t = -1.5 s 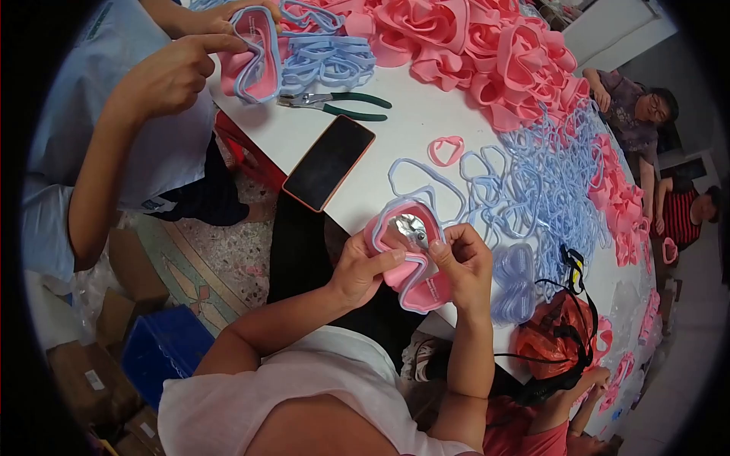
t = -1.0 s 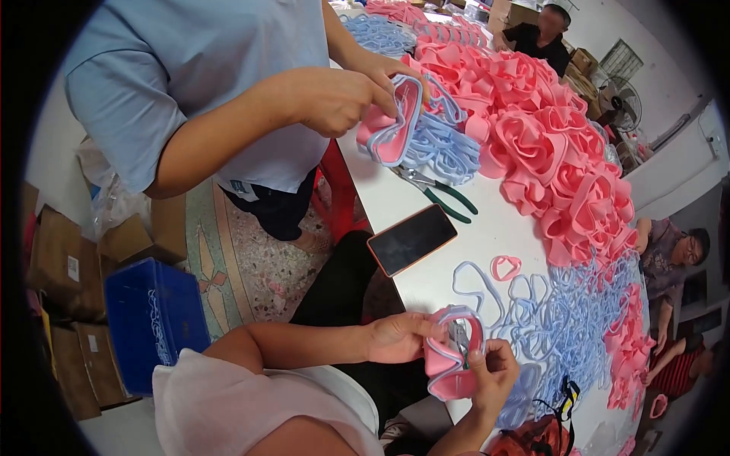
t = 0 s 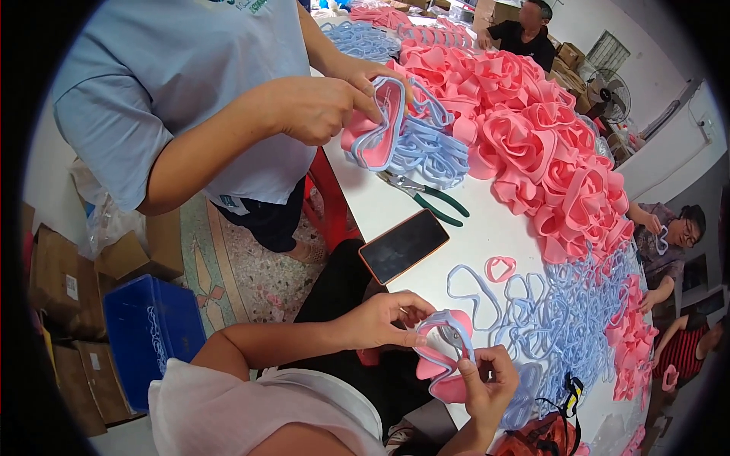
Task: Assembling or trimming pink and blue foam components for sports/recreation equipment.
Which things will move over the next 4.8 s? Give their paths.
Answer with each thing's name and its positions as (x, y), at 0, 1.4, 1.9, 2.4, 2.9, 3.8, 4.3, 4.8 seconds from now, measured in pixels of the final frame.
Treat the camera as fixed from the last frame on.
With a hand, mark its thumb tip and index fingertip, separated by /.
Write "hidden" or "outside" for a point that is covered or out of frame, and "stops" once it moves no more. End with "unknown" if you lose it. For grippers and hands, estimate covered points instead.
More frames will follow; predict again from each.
pink diving mask with blue rim: (446, 355) (467, 312) (470, 314) (462, 310) (452, 305) (461, 311) (460, 304) (459, 299)
left hand: (424, 337)/(437, 296) (427, 158)/(428, 113) (444, 212)/(452, 169) (455, 293)/(473, 282) (451, 284)/(457, 275) (418, 327)/(469, 305) (427, 313)/(462, 302) (427, 311)/(460, 287)
right hand: (461, 359)/(472, 363) (494, 343)/(506, 337) (493, 342)/(506, 336) (492, 322)/(502, 308) (492, 318)/(497, 303) (502, 319)/(505, 307) (491, 324)/(502, 303) (488, 320)/(500, 297)

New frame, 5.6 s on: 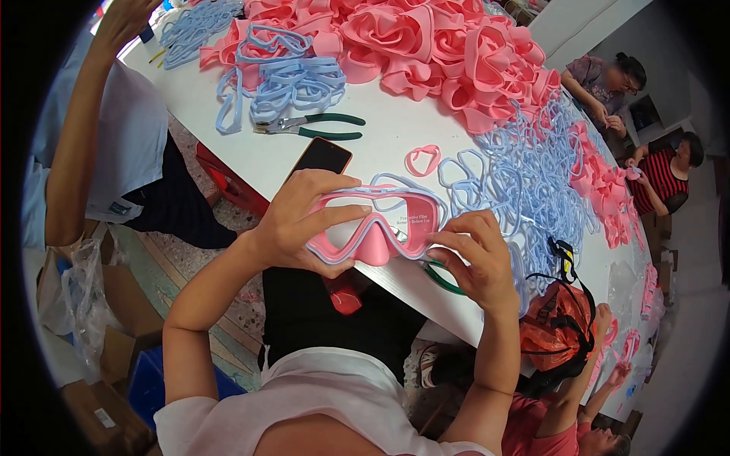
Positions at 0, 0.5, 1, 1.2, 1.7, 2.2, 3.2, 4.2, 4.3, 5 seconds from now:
pink diving mask with blue rim: (374, 226) (382, 237) (379, 231) (388, 239) (390, 246) (385, 252) (353, 223) (359, 220) stops
left hand: (348, 255)/(365, 207) (363, 264)/(381, 238) (359, 264)/(372, 223) (365, 266)/(382, 238) (366, 274)/(382, 240) (351, 278)/(379, 231) (407, 276)/(423, 260) (410, 276)/(421, 259) (416, 272)/(428, 256) (409, 275)/(417, 263)
right hand: (433, 253)/(436, 233) (427, 250)/(438, 245) (447, 249)/(454, 239) (436, 257)/(445, 246) (445, 260)/(460, 243) (404, 309)/(432, 212) (391, 298)/(438, 203) (390, 283)/(467, 191) (393, 280)/(471, 192) (398, 274)/(460, 192)

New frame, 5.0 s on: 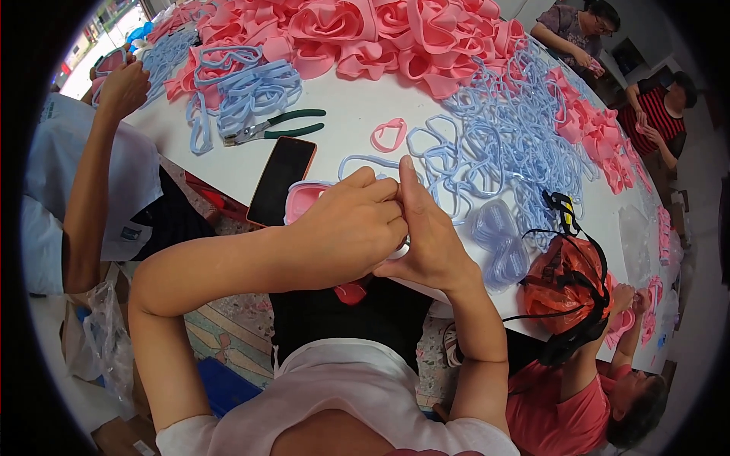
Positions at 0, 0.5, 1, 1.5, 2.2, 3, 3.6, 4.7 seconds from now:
pink diving mask with blue rim: (314, 202) (317, 201) (379, 225) (336, 205) (372, 218) (370, 222) (344, 225) (308, 225)
left hand: (379, 251)/(385, 238) (380, 248)/(385, 233) (372, 235)/(377, 224) (391, 254)/(387, 239) (364, 212)/(360, 186) (345, 253)/(342, 192) (324, 256)/(314, 196) (287, 257)/(275, 202)
right hand: (370, 253)/(404, 154) (366, 252)/(411, 155) (371, 263)/(414, 153) (378, 254)/(409, 147) (372, 255)/(425, 147) (394, 257)/(405, 202) (509, 163)/(519, 136) (464, 144)/(470, 139)

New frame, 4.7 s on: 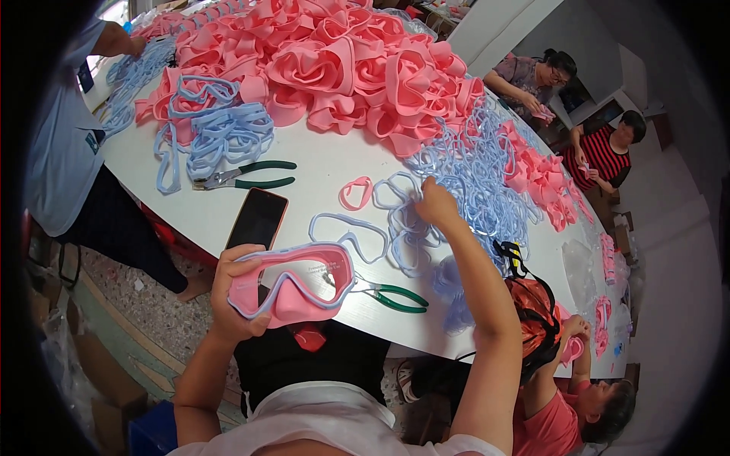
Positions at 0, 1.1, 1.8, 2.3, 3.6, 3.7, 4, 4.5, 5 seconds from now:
pink diving mask with blue rim: (291, 284) (311, 284) (334, 313) (341, 313) (320, 298) (313, 295) (299, 287) (275, 288) (281, 292)
light blue mask frame: hidden (415, 236) (333, 324) (340, 319) (322, 304) (315, 301) (301, 294) (279, 295) (285, 298)
green-handled pliers: (380, 292) (380, 292) (380, 292) (380, 292) (380, 292) (380, 292) (383, 292) (376, 260) (364, 272)
left hand: (273, 316)/(255, 259) (304, 311)/(281, 263) (342, 335)/(323, 289) (331, 324)/(327, 324) (306, 312)/(308, 294) (299, 308)/(299, 290) (280, 300)/(279, 282) (257, 303)/(255, 284) (274, 307)/(273, 287)
right hand: (420, 199)/(425, 194) (454, 248)/(424, 216) (378, 310)/(342, 273) (375, 306)/(368, 292) (375, 313)/(374, 278) (385, 309)/(385, 275) (399, 309)/(398, 283) (414, 281)/(392, 256) (394, 249)/(392, 239)

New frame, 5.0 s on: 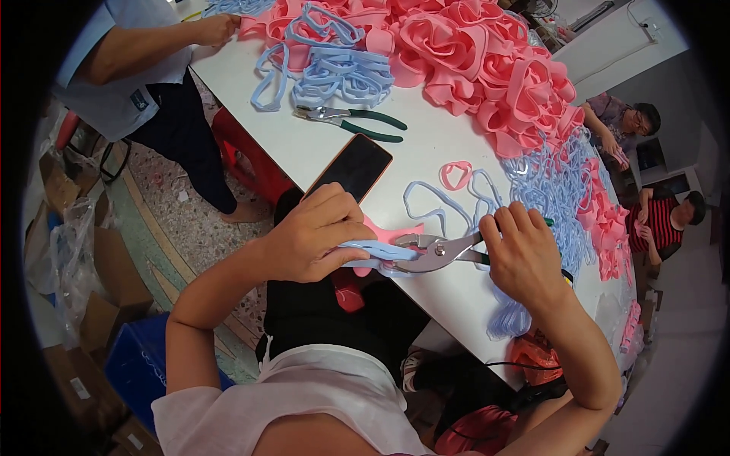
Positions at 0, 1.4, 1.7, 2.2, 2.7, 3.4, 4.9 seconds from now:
pink diving mask with blue rim: (374, 245) (372, 159) (410, 210) (418, 232) (432, 223) (441, 231) (430, 241)
light blue mask frame: (376, 252) (371, 153) (410, 203) (419, 222) (432, 218) (438, 238) (427, 250)
green-handled pliers: (459, 251) (441, 252) (465, 273) stops
left hand: (360, 258)/(369, 237) (329, 143)/(337, 145) (380, 186)/(380, 182) (428, 213)/(427, 200) (415, 198)/(410, 186) (437, 245)/(450, 216) (425, 225)/(430, 206)
right hand: (489, 239)/(492, 229) (446, 267)/(464, 256) (464, 198)/(477, 167) (444, 210)/(442, 194) (466, 207)/(475, 184) (455, 247)/(462, 227) (439, 240)/(442, 207)

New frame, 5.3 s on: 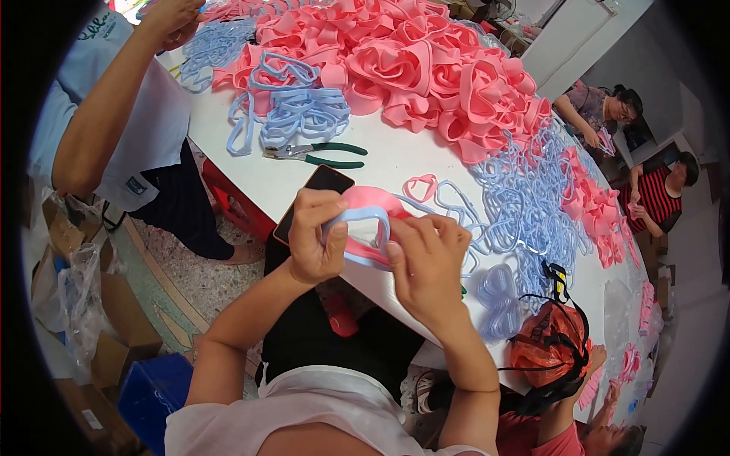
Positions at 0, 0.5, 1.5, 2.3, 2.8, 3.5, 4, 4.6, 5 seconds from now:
pink diving mask with blue rim: (370, 228) (395, 233) (395, 225) (393, 194) (325, 176) (261, 179) (258, 185) (226, 198) (230, 200)
light blue mask frame: (364, 234) (387, 243) (394, 235) (374, 187) (330, 183) (269, 187) (267, 193) (234, 205) (238, 208)
left hand: (347, 223)/(339, 203) (378, 250)/(386, 227) (373, 239)/(386, 224) (393, 216)/(399, 206) (319, 195)/(314, 180) (259, 202)/(251, 186) (256, 209)/(247, 194) (225, 223)/(215, 210) (227, 226)/(217, 214)
right hand: (390, 244)/(394, 225) (397, 247)/(398, 234) (412, 241)/(417, 229) (422, 216)/(422, 207) (306, 66)/(279, 29) (249, 23)/(251, 16) (222, 24)/outside (221, 45)/outside (246, 20)/outside

